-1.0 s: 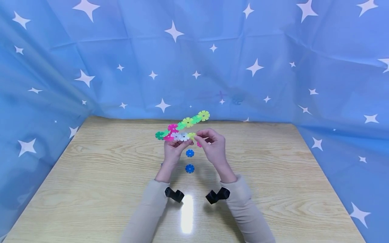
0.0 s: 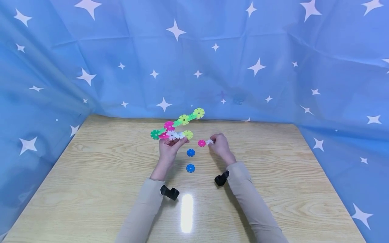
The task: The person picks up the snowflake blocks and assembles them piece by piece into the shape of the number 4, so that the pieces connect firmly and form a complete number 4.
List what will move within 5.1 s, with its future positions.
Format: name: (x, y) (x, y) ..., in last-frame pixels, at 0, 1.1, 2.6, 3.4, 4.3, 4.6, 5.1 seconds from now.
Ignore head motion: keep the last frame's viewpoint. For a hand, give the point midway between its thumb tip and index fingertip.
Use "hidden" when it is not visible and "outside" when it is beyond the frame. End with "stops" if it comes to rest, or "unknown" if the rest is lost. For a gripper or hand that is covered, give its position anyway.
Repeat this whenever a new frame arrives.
white snowflake block: (210, 142) (203, 139) (196, 136) (194, 138) (214, 175) stops
right hand: (215, 142) (210, 136) (203, 134) (198, 141) (211, 139) (212, 151) (218, 174)

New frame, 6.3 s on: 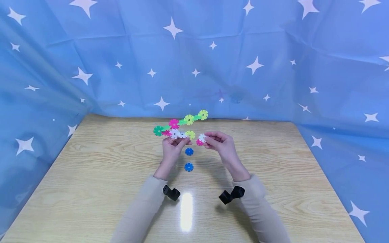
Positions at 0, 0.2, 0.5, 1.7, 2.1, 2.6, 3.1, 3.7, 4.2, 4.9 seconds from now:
multicolored snowflake block assembly: (176, 133) (175, 134) (174, 134) (172, 135) (170, 133) (165, 130) (164, 131) (165, 131) (167, 131) (169, 134)
white snowflake block: (202, 138) (199, 136) (197, 135) (195, 130) (194, 130) (188, 126) (186, 128) (188, 128) (191, 130) (191, 135)
pink snowflake block: (199, 142) (199, 142) (199, 142) (199, 142) (199, 142) (199, 142) (199, 142) (200, 137) (201, 132) (198, 135)
left hand: (194, 137) (193, 137) (194, 137) (191, 133) (190, 132) (185, 129) (182, 130) (184, 131) (187, 133) (189, 136)
right hand: (210, 137) (207, 135) (204, 133) (200, 128) (199, 128) (203, 136) (204, 142) (206, 135) (208, 129) (206, 134)

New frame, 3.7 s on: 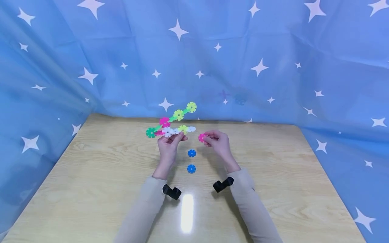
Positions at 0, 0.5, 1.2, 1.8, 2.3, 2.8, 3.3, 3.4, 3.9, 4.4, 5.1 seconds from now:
multicolored snowflake block assembly: (168, 131) (170, 132) (172, 135) (174, 134) (177, 139) (170, 139) (170, 140) (170, 139) (173, 140) (177, 141) (181, 142)
white snowflake block: (191, 129) (194, 131) (194, 136) (198, 134) (199, 139) (192, 137) (192, 136) (192, 137) (194, 135) (199, 135) (201, 134)
blue snowflake block: (191, 169) (191, 169) (191, 169) (191, 169) (191, 169) (191, 169) (191, 169) (191, 169) (193, 157) (196, 146) (198, 146)
left hand: (187, 132) (190, 134) (192, 137) (191, 135) (192, 140) (185, 139) (184, 139) (185, 138) (187, 139) (191, 138) (195, 136)
right hand: (209, 136) (211, 130) (209, 135) (213, 134) (213, 137) (206, 149) (195, 169) (196, 170) (201, 155) (203, 149) (204, 149)

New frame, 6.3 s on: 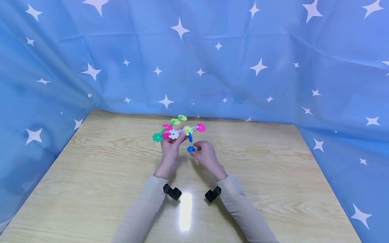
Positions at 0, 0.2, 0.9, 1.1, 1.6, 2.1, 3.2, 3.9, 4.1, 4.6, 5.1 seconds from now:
multicolored snowflake block assembly: (174, 134) (173, 134) (172, 134) (173, 134) (173, 134) (173, 134) (175, 135) (174, 132) (170, 130) (165, 129) (166, 128)
blue snowflake block: (190, 138) (189, 138) (188, 138) (188, 138) (189, 138) (189, 137) (191, 136) (190, 137) (186, 136) (181, 133) (182, 133)
blue snowflake block: (191, 148) (192, 149) (192, 152) (193, 149) (195, 146) (193, 144) (193, 144) (191, 143) (187, 142) (182, 139) (182, 139)
right hand: (196, 149) (195, 149) (198, 150) (200, 146) (202, 148) (199, 148) (196, 146) (194, 146) (191, 148) (179, 145) (176, 142)

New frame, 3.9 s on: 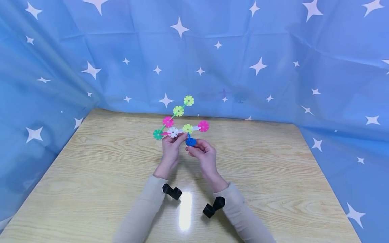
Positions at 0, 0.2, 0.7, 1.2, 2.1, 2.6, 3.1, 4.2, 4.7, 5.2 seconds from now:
multicolored snowflake block assembly: (174, 131) (169, 129) (165, 127) (165, 127) (166, 128) (170, 129) (174, 130) stops
white snowflake block: (196, 128) (192, 126) (188, 125) (188, 124) (189, 126) (193, 128) (197, 129) hidden hidden hidden
pink snowflake block: (204, 126) (200, 125) (195, 123) (196, 123) (196, 124) (200, 127) (202, 131) (202, 126) (202, 127) (206, 128)
blue snowflake block: (189, 136) (185, 135) (181, 132) (181, 131) (181, 133) (185, 134) (189, 135) stops
blue snowflake block: (191, 142) (186, 141) (182, 138) (182, 138) (182, 139) (185, 140) (188, 141) stops
blue snowflake block: hidden hidden (173, 144) (173, 144) (196, 135) (207, 118) (196, 119) (189, 121) stops
left hand: (190, 133) (186, 132) (183, 129) (183, 129) (183, 129) (187, 131) (190, 131) stops
right hand: (194, 145) (190, 147) (179, 145) (176, 141) (202, 132) (213, 115) (201, 117) (191, 120) (191, 122) (195, 121)

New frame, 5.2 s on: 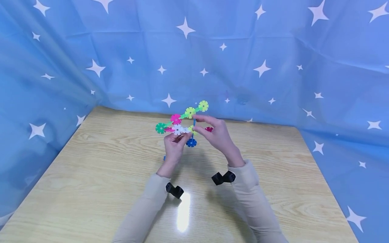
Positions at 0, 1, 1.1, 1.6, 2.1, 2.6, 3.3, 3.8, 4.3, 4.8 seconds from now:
multicolored snowflake block assembly: (178, 129) (162, 126) (164, 126) (164, 126) (169, 127) (173, 129) (178, 131) (178, 134) (178, 132) (183, 137)
white snowflake block: hidden (186, 127) (187, 128) (188, 128) (192, 129) (196, 132) (200, 136) (200, 138) (201, 134) hidden
pink snowflake block: (209, 129) (193, 127) (194, 128) (195, 128) (198, 130) (203, 132) (207, 136) (207, 138) (208, 134) (211, 139)
blue snowflake block: (193, 136) (177, 133) (178, 133) (179, 134) (183, 134) (186, 136) (191, 139) (191, 140) (192, 139) (195, 145)
blue snowflake block: (191, 142) (177, 139) (177, 140) (179, 140) (181, 140) (185, 142) (189, 144) (189, 145) (191, 146) (194, 152)
blue snowflake block: (194, 124) (178, 119) (179, 119) (180, 119) (184, 120) (189, 124) (194, 127) (194, 130) (194, 126) (197, 132)
blue snowflake block: (164, 158) (168, 159) (169, 157) (173, 155) (194, 139) (203, 117) (196, 120) (196, 123) (195, 118) (197, 125)
left hand: (194, 133) (180, 130) (181, 130) (182, 130) (185, 131) (189, 134) (193, 136) (193, 137) (195, 135) (198, 141)
right hand: (199, 122) (172, 155) (171, 157) (175, 156) (198, 136) (210, 115) (204, 116) (202, 120) (208, 121) (206, 139)

